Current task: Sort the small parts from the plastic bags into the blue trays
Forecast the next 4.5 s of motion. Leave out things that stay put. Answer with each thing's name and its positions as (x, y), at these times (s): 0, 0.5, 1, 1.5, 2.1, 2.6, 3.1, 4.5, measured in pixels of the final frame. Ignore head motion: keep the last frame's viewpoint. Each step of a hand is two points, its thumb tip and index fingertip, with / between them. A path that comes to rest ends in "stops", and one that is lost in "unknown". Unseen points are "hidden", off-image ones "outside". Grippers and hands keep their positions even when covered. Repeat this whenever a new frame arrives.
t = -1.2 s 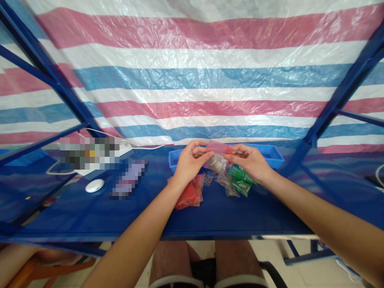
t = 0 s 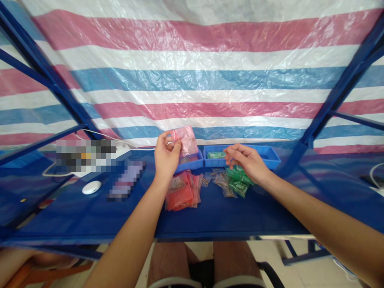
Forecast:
pink plastic parts bag: (185, 142) (184, 148) (186, 152) (188, 157) (179, 159) stops
small clear parts bag: hidden hidden hidden hidden hidden (217, 171) (216, 163) (218, 164)
left hand: (182, 141)/(174, 134) (181, 150)/(175, 139) (182, 155)/(187, 149) (185, 150)/(184, 156) (181, 148)/(179, 157) (209, 164)/(212, 160) (215, 165)/(215, 154) (217, 170)/(216, 156)

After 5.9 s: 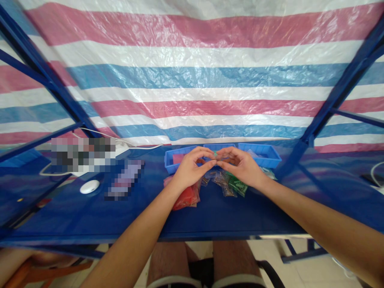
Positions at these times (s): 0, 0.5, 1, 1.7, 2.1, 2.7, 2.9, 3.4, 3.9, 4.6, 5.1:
small clear parts bag: (215, 158) hidden hidden (248, 154) hidden hidden hidden hidden hidden hidden hidden
small clear parts bag: hidden hidden hidden (216, 173) (218, 168) (216, 166) (216, 167) (216, 164) stops
left hand: (216, 162)/(215, 161) (214, 160)/(213, 159) (209, 160)/(211, 159) (210, 162)/(212, 162) (218, 168)/(220, 160) (213, 163)/(214, 150) (214, 164)/(214, 152) (216, 165)/(215, 154) (216, 164)/(214, 154) (216, 165)/(214, 154) (217, 168)/(217, 156)
right hand: (219, 164)/(218, 155) (241, 144)/(237, 141) (224, 173)/(221, 167) (221, 172)/(214, 171) (222, 161)/(219, 157) (219, 165)/(217, 155) (219, 165)/(217, 159) (219, 163)/(222, 160) (219, 164)/(220, 158) (219, 163)/(220, 159) (218, 168)/(217, 157)

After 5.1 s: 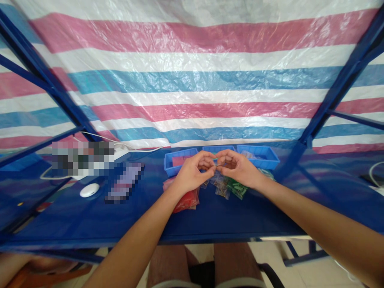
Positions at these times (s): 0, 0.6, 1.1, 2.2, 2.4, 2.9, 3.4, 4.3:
small clear parts bag: (215, 164) (217, 163) (213, 161) (215, 156) (215, 160) (219, 151) hidden hidden
green plastic parts bag: hidden hidden hidden hidden hidden (233, 173) (233, 173) (222, 162)
left hand: (216, 170)/(216, 158) (216, 166)/(215, 159) (214, 162)/(214, 157) (216, 166)/(216, 158) (214, 164)/(217, 161) (213, 161)/(210, 151) (209, 156)/(208, 150) (220, 172)/(219, 159)
right hand: (217, 170)/(216, 159) (218, 168)/(218, 158) (219, 165)/(217, 158) (223, 162)/(217, 164) (221, 162)/(215, 161) (227, 155)/(220, 153) (237, 150)/(238, 151) (232, 161)/(230, 163)

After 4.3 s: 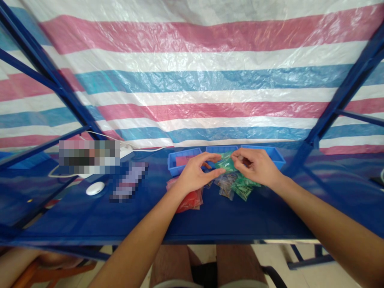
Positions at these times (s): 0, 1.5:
green plastic parts bag: (226, 162) (214, 154)
left hand: (225, 172)/(223, 159) (218, 161)/(217, 158)
right hand: (236, 161)/(234, 163) (223, 166)/(221, 159)

